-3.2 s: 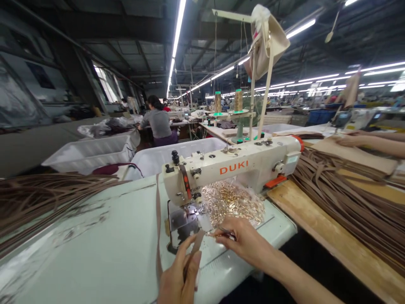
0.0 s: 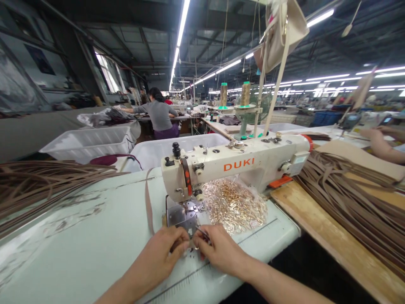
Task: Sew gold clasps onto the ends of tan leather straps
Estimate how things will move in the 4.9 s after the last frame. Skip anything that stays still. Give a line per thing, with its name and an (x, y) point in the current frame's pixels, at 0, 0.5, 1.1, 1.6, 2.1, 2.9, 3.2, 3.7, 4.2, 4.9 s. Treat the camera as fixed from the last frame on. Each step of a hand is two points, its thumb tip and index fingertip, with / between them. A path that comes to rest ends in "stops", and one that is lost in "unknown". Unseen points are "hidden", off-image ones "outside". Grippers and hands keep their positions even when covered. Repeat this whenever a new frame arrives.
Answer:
tan leather strap: (149, 207) (149, 197) (190, 222) hidden hidden (188, 208) (185, 210) (186, 207) (163, 185) (151, 194)
gold clasp: (192, 245) (189, 226) (192, 234) hidden hidden (187, 215) (184, 219) (186, 219) (187, 215) (190, 210)
left hand: (187, 241)/(187, 248) (184, 223)/(184, 222) (179, 226)/(189, 220) (174, 221)/(184, 213) (179, 217)/(190, 210) (177, 214)/(186, 209) (178, 209)/(183, 211) (180, 209)/(184, 210) (178, 212)/(184, 207) (168, 217)/(184, 211)
right hand: (196, 239)/(197, 248) (190, 228)/(189, 227) (193, 222)/(190, 222) (195, 223)/(194, 220) (195, 219)/(192, 219) (191, 209)/(197, 207) (186, 221)/(193, 206) (189, 226)/(189, 213) (196, 216)/(190, 217) (196, 207)/(195, 207)

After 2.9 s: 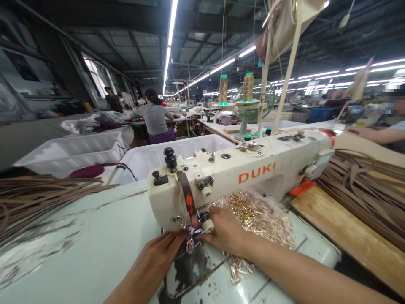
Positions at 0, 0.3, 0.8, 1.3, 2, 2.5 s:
tan leather strap: (192, 234) (188, 236) (189, 232) (156, 204) (140, 218) (143, 211)
gold clasp: (190, 245) (186, 250) (189, 251) (191, 244) (194, 236) (193, 235)
left hand: (177, 244)/(189, 235) (177, 236)/(184, 236) (180, 236)/(186, 236) (179, 240)/(186, 232) (165, 250)/(186, 237) (171, 248)/(186, 234)
right hand: (196, 236)/(203, 230) (190, 255)/(197, 229) (194, 264)/(193, 241) (204, 247)/(195, 248) (202, 231)/(201, 230) (206, 230)/(202, 231)

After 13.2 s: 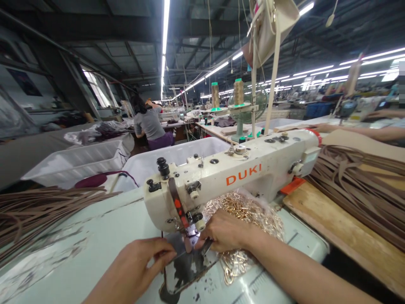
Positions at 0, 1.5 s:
left hand: (173, 260)/(175, 268) (180, 236)/(185, 227)

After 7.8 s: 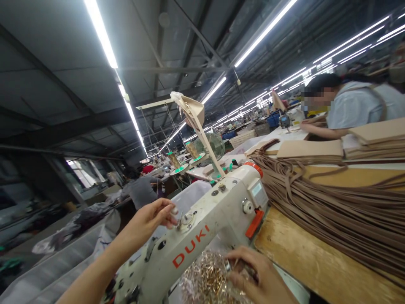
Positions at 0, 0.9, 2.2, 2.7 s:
dark metal thread snips: (244, 268) (184, 215) hidden hidden
left hand: (174, 206)/(177, 211) (169, 229)/(164, 243) unknown
right hand: (230, 277)/(225, 262) (186, 218)/(181, 218) unknown

